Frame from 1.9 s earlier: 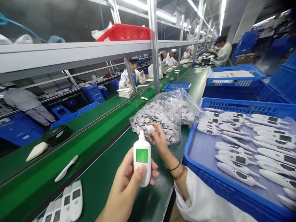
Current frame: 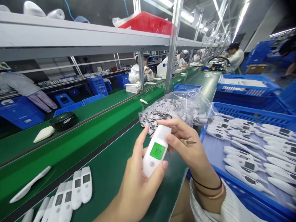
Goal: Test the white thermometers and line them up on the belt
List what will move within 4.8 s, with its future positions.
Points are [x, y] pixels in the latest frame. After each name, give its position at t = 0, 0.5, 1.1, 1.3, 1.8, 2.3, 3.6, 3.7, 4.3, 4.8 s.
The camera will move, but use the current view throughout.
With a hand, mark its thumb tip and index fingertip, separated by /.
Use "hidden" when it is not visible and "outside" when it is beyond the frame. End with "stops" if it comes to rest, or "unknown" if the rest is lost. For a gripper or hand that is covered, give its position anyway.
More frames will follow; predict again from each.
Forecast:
white digital thermometer: [155, 154] [155, 152] [125, 169] [100, 172] [95, 182] stops
white digital thermometer: [143, 101] [143, 101] [143, 101] [143, 101] [143, 101] [143, 97] [147, 155] [146, 154] [148, 159] [154, 158]
white probe cap: [163, 133] [160, 133] [130, 157] [102, 164] hidden hidden [94, 168] stops
white probe cap: hidden hidden hidden hidden hidden [143, 138] [159, 125] [162, 123] [157, 131] [161, 136]
small thin screwdriver: [187, 142] [183, 145] [153, 135] [149, 134] [146, 136] [150, 139] [180, 129] [184, 130] [182, 139] [183, 148]
left hand: [165, 157]/[147, 127] [164, 157]/[147, 129] [124, 172]/[125, 156] [97, 177]/[97, 167] [128, 128]/[127, 124] [136, 110]/[134, 109] [150, 153]/[145, 125] [153, 155]/[145, 127] [159, 159]/[140, 127] [156, 162]/[143, 127]
right hand: [165, 131]/[157, 121] [160, 134]/[155, 125] [156, 140]/[153, 136] [152, 133]/[150, 131] [152, 133]/[148, 133] [144, 138]/[144, 136] [162, 122]/[159, 119] [165, 121]/[161, 118] [156, 131]/[150, 124] [161, 133]/[152, 126]

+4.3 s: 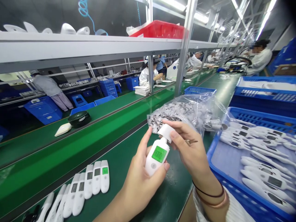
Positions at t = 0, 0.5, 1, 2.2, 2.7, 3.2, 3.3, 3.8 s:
white digital thermometer: [157, 157] [164, 156] [163, 154] [156, 151] [154, 150] [159, 153] [159, 151] [162, 145]
white probe cap: [166, 132] [171, 136] [167, 139] [157, 130] [156, 132] [163, 136] stops
small thin screwdriver: [191, 141] [192, 150] [187, 150] [173, 146] [161, 151] [167, 149] [165, 151] [170, 146]
left hand: [167, 159]/[150, 128] [165, 161]/[152, 128] [168, 161]/[159, 162] [152, 141]/[161, 150] [151, 140]/[157, 146] [157, 157]/[160, 133] [157, 155]/[157, 130] [156, 157]/[155, 129]
right hand: [166, 132]/[159, 125] [170, 134]/[162, 128] [165, 137]/[159, 131] [171, 142]/[171, 152] [158, 148]/[160, 157] [167, 149]/[163, 150] [165, 153]/[162, 152] [152, 150]/[158, 144]

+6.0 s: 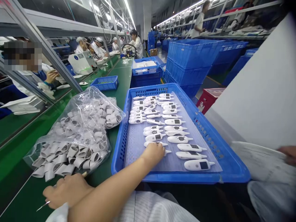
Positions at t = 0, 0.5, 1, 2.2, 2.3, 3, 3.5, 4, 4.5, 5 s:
white digital thermometer: [160, 151] [135, 144] hidden hidden hidden hidden hidden hidden hidden hidden
left hand: [164, 157]/[163, 151] [131, 144]/[137, 142] unknown

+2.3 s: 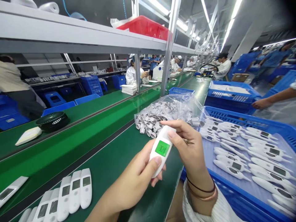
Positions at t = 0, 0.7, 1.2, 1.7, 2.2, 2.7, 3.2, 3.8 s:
white digital thermometer: [160, 152] [155, 151] [154, 149] [139, 143] [142, 143] [147, 152] [146, 141] [140, 139]
white probe cap: [167, 133] [160, 134] [160, 133] [139, 121] [146, 127] [153, 133] [149, 127] [141, 123]
small thin screwdriver: hidden hidden hidden [163, 138] [153, 143] [152, 143] [163, 149] hidden
left hand: [163, 153]/[168, 146] [161, 156]/[154, 158] [159, 154]/[152, 159] [141, 132]/[146, 132] [143, 137]/[148, 128] [149, 154]/[153, 129] [147, 152]/[142, 123] [141, 144]/[137, 121]
right hand: [166, 129]/[160, 124] [159, 130]/[154, 124] [159, 131]/[155, 123] [154, 136]/[159, 146] [147, 141]/[153, 150] [155, 143]/[149, 146] [144, 147]/[150, 144] [151, 133]/[154, 129]

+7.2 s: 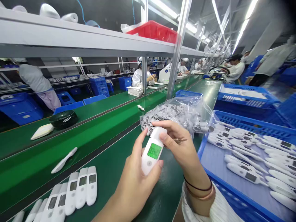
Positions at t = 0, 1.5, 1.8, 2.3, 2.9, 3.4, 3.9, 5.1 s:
white digital thermometer: [153, 154] [156, 156] [155, 155] [154, 152] [141, 147] [143, 152] [150, 155] [134, 140]
white probe cap: [159, 134] [161, 137] [161, 137] [160, 135] [142, 126] [149, 131] [155, 133] [135, 122]
small thin screwdriver: [180, 140] [180, 147] [179, 146] [176, 145] [154, 143] [150, 151] [163, 150] hidden
left hand: [161, 157]/[148, 130] [164, 163]/[157, 163] [166, 164]/[150, 165] [157, 156]/[151, 160] [141, 141]/[150, 142] [144, 140]/[150, 151] [147, 160]/[153, 129] [136, 145]/[131, 119]
right hand: [157, 131]/[152, 125] [157, 134]/[151, 129] [156, 134]/[151, 127] [156, 135]/[152, 124] [153, 141]/[156, 154] [147, 150]/[154, 160] [163, 151]/[162, 152] [147, 136]/[150, 134]

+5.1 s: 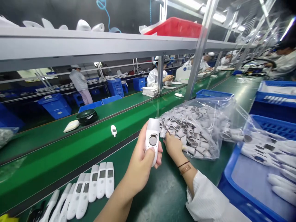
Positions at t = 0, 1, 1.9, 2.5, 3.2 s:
white digital thermometer: [152, 143] [112, 136] stops
white digital thermometer: [114, 131] [101, 134] [138, 135] [170, 160] [176, 165]
white probe cap: [154, 125] [115, 130] stops
white probe cap: hidden [163, 135] [172, 131] [178, 140] [183, 147]
small thin screwdriver: hidden hidden [187, 133] [205, 151] [213, 166]
left hand: [155, 148]/[149, 121] [110, 132]/[105, 131] [144, 131]/[142, 126] [180, 165]/[162, 132] [183, 171]/[173, 143]
right hand: [162, 139]/[166, 136] [158, 137]/[160, 138] [173, 128]/[168, 128] [178, 135]/[172, 129] [183, 146]/[176, 137]

